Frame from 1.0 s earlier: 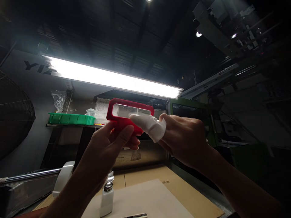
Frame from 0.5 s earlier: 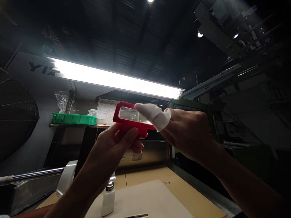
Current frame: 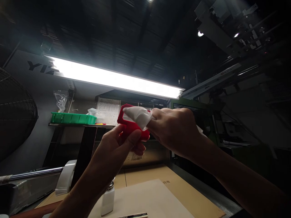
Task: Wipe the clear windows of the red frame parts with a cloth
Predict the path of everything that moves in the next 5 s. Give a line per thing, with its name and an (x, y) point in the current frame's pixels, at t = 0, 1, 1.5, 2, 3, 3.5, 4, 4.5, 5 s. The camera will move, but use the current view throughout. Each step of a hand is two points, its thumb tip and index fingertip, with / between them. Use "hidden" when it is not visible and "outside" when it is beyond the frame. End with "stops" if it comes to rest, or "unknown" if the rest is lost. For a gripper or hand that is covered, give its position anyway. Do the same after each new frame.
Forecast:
red plastic frame with clear window: (133, 122) (133, 123) (133, 122) (132, 122) (134, 123) (136, 124) (131, 122) (126, 122) (115, 111)
white wiping cloth: (139, 116) (142, 118) (142, 123) (146, 133) (155, 157) (154, 155) (152, 164) (156, 158) (156, 150)
left hand: (144, 131)/(142, 133) (143, 132)/(141, 133) (140, 131)/(139, 134) (138, 130)/(139, 133) (140, 131)/(140, 134) (140, 134)/(139, 138) (137, 131)/(135, 135) (131, 131)/(131, 132) (125, 119)/(121, 120)
right hand: (149, 120)/(148, 121) (152, 123)/(149, 124) (152, 127)/(148, 127) unknown

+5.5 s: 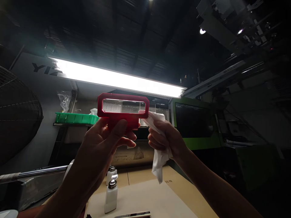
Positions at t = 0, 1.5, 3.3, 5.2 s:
red plastic frame with clear window: (123, 111) (117, 110) hidden outside
white wiping cloth: (159, 145) (151, 134) hidden outside
left hand: (129, 120)/(129, 121) (124, 119)/(122, 120) unknown
right hand: (154, 123)/(145, 127) (152, 116)/(141, 127) unknown

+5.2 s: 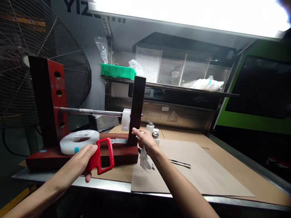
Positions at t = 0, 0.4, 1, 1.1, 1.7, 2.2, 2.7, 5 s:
red plastic frame with clear window: (102, 156) (111, 151) (122, 144) (121, 144) (122, 145) (122, 144) (123, 144) (114, 158)
white wiping cloth: (145, 159) (140, 156) (142, 181) (142, 182) (146, 183) (160, 164) hidden hidden
right hand: (132, 128)/(134, 134) (127, 130)/(130, 134) (125, 154)/(128, 158) (125, 155)/(128, 159) (126, 156)/(130, 160) (134, 165)/(121, 153) (150, 157)/(154, 158) unknown

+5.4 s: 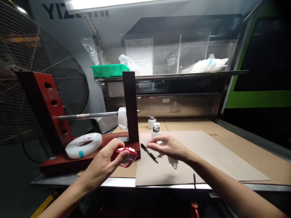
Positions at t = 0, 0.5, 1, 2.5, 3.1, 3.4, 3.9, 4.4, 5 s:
red plastic frame with clear window: (126, 156) (120, 162) (111, 147) (121, 141) stops
white wiping cloth: (172, 160) (157, 171) (128, 153) (147, 174) (150, 175) (153, 166) (153, 167) (160, 149) (152, 176)
left hand: (128, 150)/(124, 155) (121, 165)/(120, 157) (110, 139)/(110, 138) (122, 134)/(117, 134) (125, 134)/(117, 133) (124, 134)/(116, 133) (123, 133)/(116, 133) (117, 132)/(115, 133) (116, 132)/(114, 134)
right hand: (148, 146)/(148, 150) (128, 163)/(127, 163) (118, 153)/(119, 154) (127, 152)/(130, 153) (128, 152)/(131, 155) (133, 145)/(132, 145) (128, 156)/(124, 154) (131, 152)/(123, 130) (128, 161)/(122, 148)

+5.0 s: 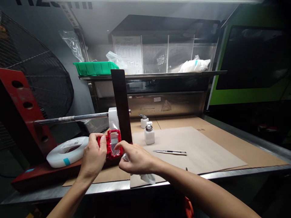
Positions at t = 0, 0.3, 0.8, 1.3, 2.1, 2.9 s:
white wiping cloth: (146, 177) (144, 176) (152, 153) (185, 158) (151, 139) (150, 128)
slim metal utility knife: (170, 152) (170, 152) (170, 152) (171, 152) (139, 127) (119, 132)
left hand: (106, 135)/(104, 138) (106, 135)/(105, 137) (108, 135)/(106, 137) (114, 135)/(108, 137) unknown
right hand: (121, 164)/(114, 151) (117, 167)/(112, 156) (127, 160)/(117, 138) (165, 148)/(167, 147) (145, 129)/(141, 128) (131, 130)/(127, 132)

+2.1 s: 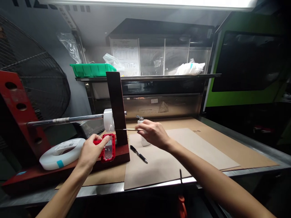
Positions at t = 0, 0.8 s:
white wiping cloth: (145, 141) (145, 130)
slim metal utility knife: (133, 129) (112, 135)
right hand: (139, 131)/(136, 130) (126, 131)/(122, 134)

